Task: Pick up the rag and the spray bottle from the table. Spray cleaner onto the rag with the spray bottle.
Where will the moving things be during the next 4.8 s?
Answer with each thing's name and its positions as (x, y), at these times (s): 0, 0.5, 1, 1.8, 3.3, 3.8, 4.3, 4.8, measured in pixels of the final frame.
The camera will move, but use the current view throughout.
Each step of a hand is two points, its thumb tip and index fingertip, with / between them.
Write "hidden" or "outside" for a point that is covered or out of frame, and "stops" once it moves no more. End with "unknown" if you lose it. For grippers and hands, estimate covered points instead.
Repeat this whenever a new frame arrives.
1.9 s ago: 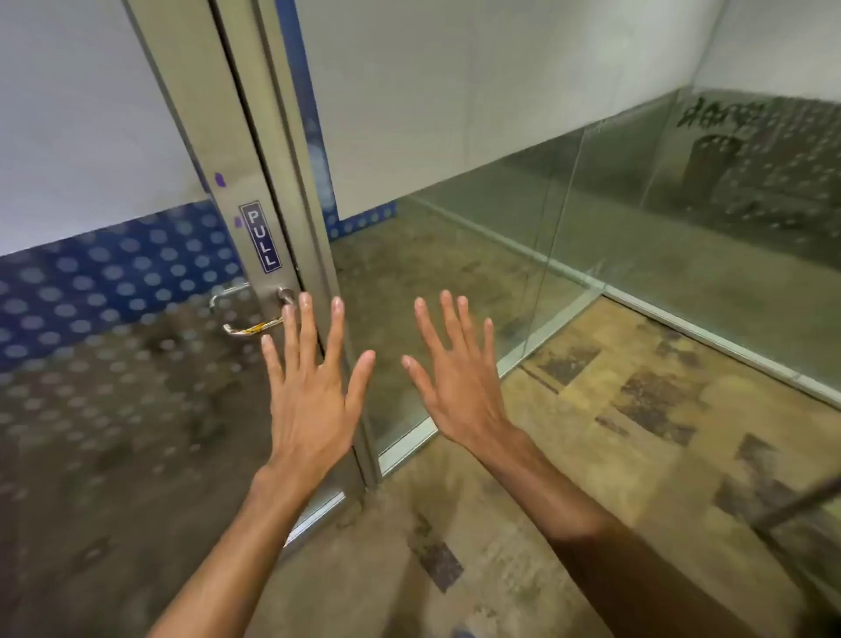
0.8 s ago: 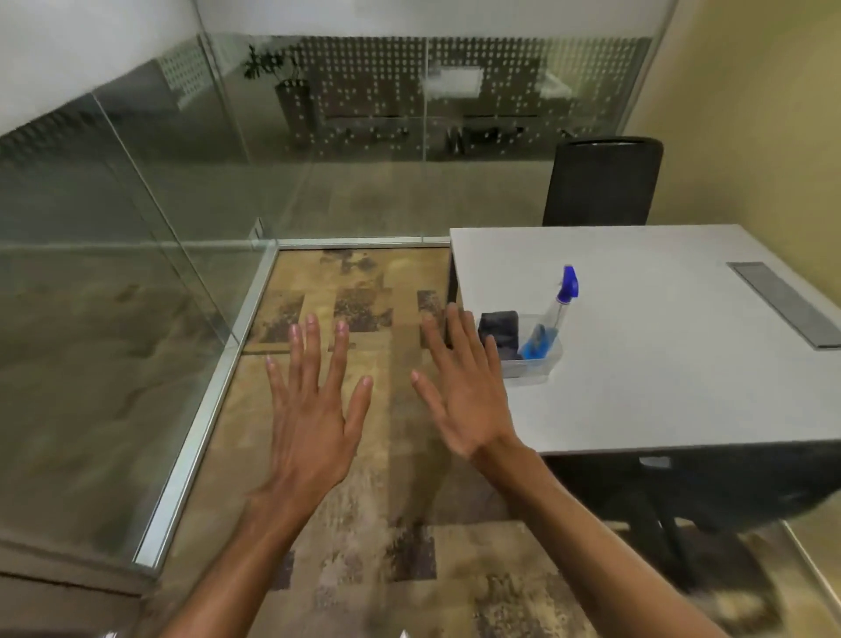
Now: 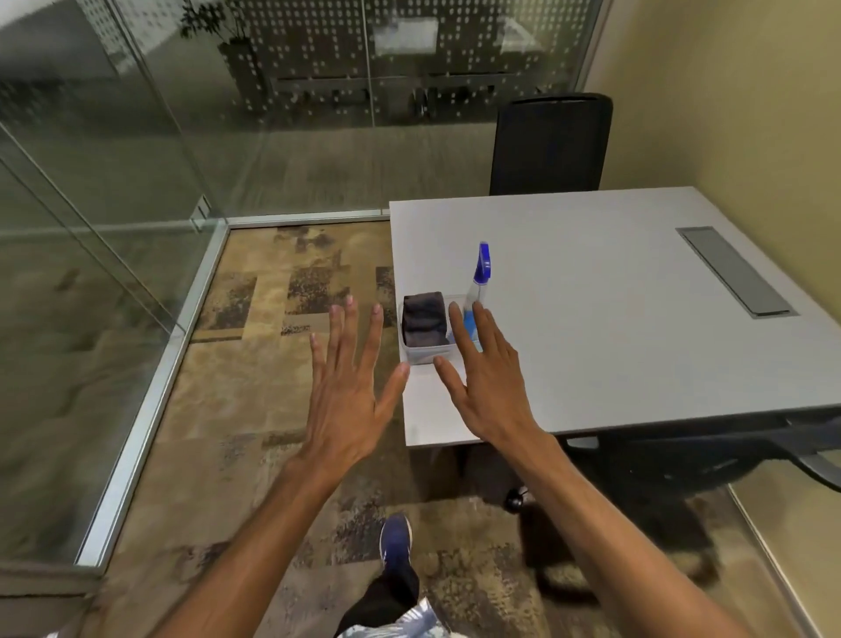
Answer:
dark gray rag: (423, 320) (423, 320) (423, 320) (424, 321) (408, 284) (404, 295) (409, 285) (411, 245)
spray bottle with blue nozzle: (477, 297) (477, 297) (477, 297) (477, 297) (477, 297) (477, 297) (475, 292) (481, 251)
left hand: (401, 363)/(370, 305) (409, 313)/(386, 271) (413, 309)/(396, 280) (411, 310)/(407, 297) (411, 275)/(408, 277) (404, 285)/(402, 283) (408, 272)/(408, 273) (393, 222)/(411, 229)
right hand: (438, 355)/(458, 304) (438, 316)/(452, 305) (436, 317)/(446, 318) (437, 331)/(439, 335) (437, 289)/(435, 288) (460, 280)/(488, 259) (470, 252)/(477, 248) (460, 202)/(460, 199)

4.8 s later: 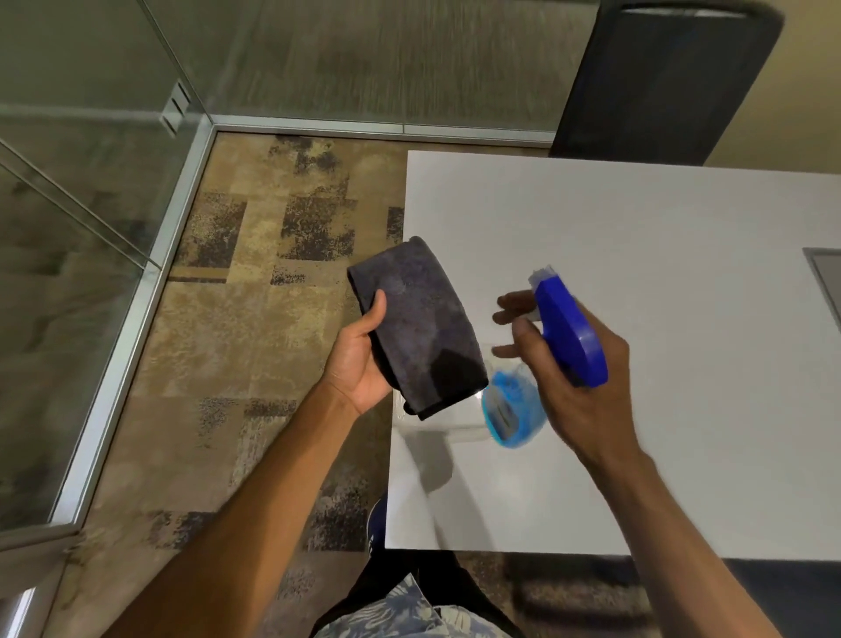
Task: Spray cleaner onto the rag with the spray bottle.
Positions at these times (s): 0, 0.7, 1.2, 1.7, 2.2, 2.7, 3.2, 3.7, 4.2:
dark gray rag: (419, 325) (435, 320) (434, 318) (436, 324) (442, 330) (430, 325) (390, 348) (380, 376) (391, 383)
spray bottle with blue nozzle: (536, 372) (490, 432) (495, 456) (499, 478) (507, 500) (551, 437) (512, 359) (482, 367) (484, 366)
left hand: (393, 290)/(424, 291) (412, 288)/(452, 291) (404, 279)/(444, 283) (403, 282)/(446, 286) (401, 283)/(446, 289) (376, 273)/(426, 281) (323, 300)/(381, 299) (308, 331)/(375, 324) (319, 336)/(382, 330)
right hand: (520, 323)/(519, 299) (457, 355)/(461, 373) (467, 378)/(469, 385) (468, 413)/(472, 418) (480, 433)/(483, 443) (564, 394)/(562, 371) (527, 330)/(534, 308) (487, 343)/(498, 327) (472, 359)/(517, 320)

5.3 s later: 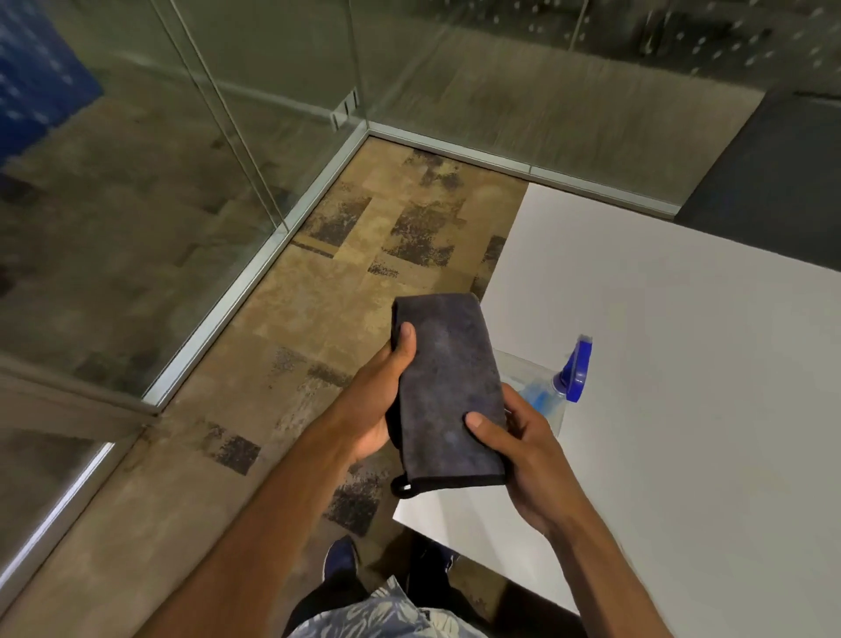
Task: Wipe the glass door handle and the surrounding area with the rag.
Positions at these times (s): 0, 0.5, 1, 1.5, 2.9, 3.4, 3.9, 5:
dark gray rag: (447, 391) (245, 410) outside outside outside outside outside outside
left hand: (413, 320)/(442, 329) (192, 357)/(223, 336) outside outside unknown
right hand: (468, 403)/(464, 375) (266, 437)/(265, 400) outside outside outside outside outside outside

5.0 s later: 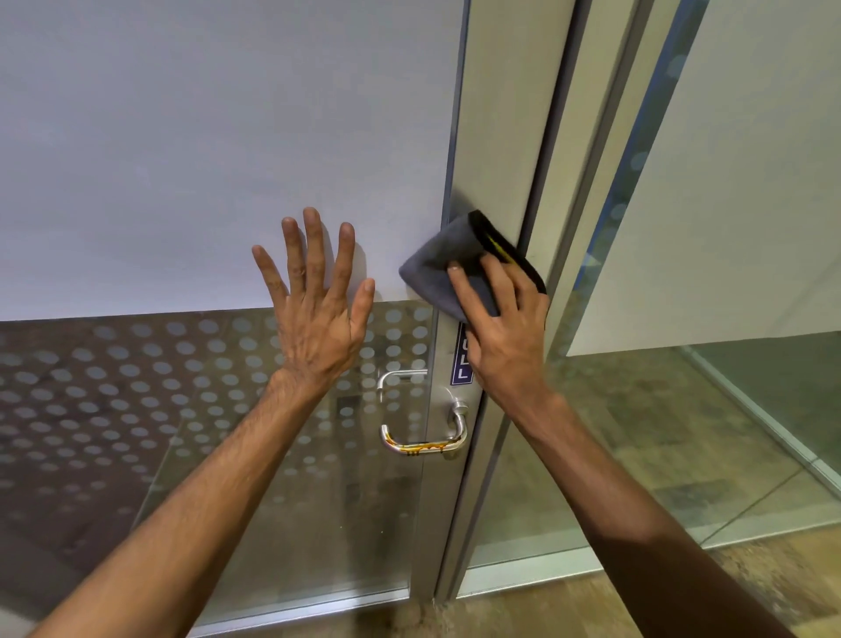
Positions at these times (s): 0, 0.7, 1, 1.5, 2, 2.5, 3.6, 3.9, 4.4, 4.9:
dark gray rag: (469, 266) (471, 381) (526, 425) (561, 356) (480, 306) (475, 365) (529, 303) (491, 293) (490, 343) (502, 377)
left hand: (366, 271)/(333, 219) (365, 271)/(332, 219) (364, 274)/(332, 221) (366, 276)/(335, 222) (367, 275)/(337, 221) (367, 278)/(338, 226) (378, 275)/(348, 222) stops
right hand: (478, 315)/(464, 265) (464, 401)/(452, 380) (548, 412)/(525, 380) (577, 355)/(577, 332) (481, 348)/(460, 293) (475, 398)/(445, 359) (528, 313)/(543, 266) (487, 319)/(480, 276) (487, 373)/(469, 323) (494, 407)/(470, 366)

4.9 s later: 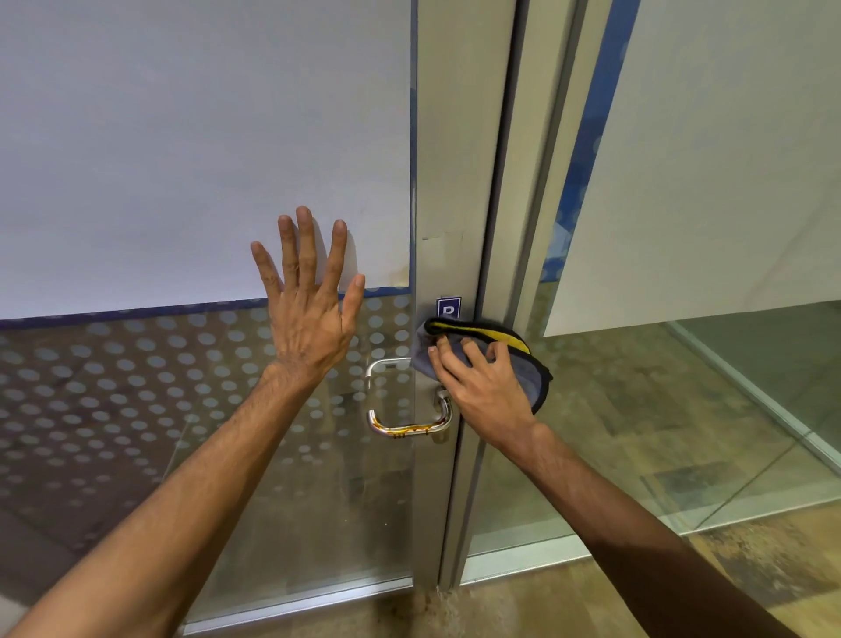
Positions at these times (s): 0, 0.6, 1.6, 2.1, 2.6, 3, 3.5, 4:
dark gray rag: (480, 358) (542, 457) (453, 420) (437, 424) (427, 417) (415, 421) (381, 428) (393, 477)
left hand: (355, 268)/(324, 217) (349, 269)/(319, 217) (316, 292)/(282, 249) (307, 319)/(271, 281) stops
right hand: (473, 387)/(449, 349) (558, 443)/(533, 390) (438, 419)/(455, 401) (431, 398)/(444, 406) (425, 408)/(418, 414) (407, 415)/(406, 418) (377, 420)/(379, 415) (385, 490)/(385, 472)

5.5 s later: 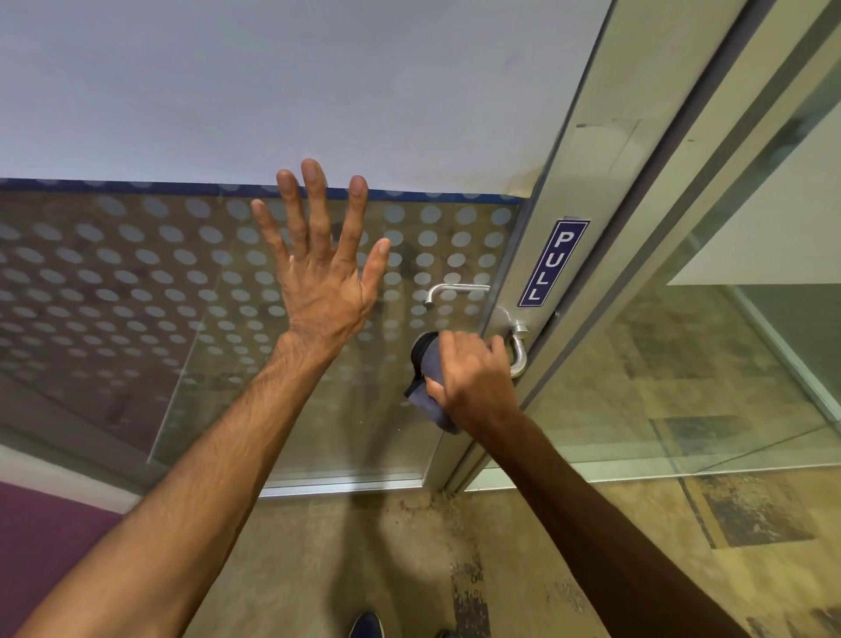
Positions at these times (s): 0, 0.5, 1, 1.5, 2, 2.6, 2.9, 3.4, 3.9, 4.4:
dark gray rag: (432, 379) (455, 382) (484, 362) (509, 365) (523, 384) (544, 391) (503, 362) (476, 365) (432, 374) (400, 412)
right hand: (433, 381)/(455, 347) (454, 394)/(461, 360) (492, 401)/(481, 353) (517, 401)/(510, 357) (513, 396)/(536, 368) (553, 390)/(527, 375) (525, 336)/(498, 333) (502, 353)/(473, 360) (460, 356)/(441, 362) (429, 385)/(399, 393)

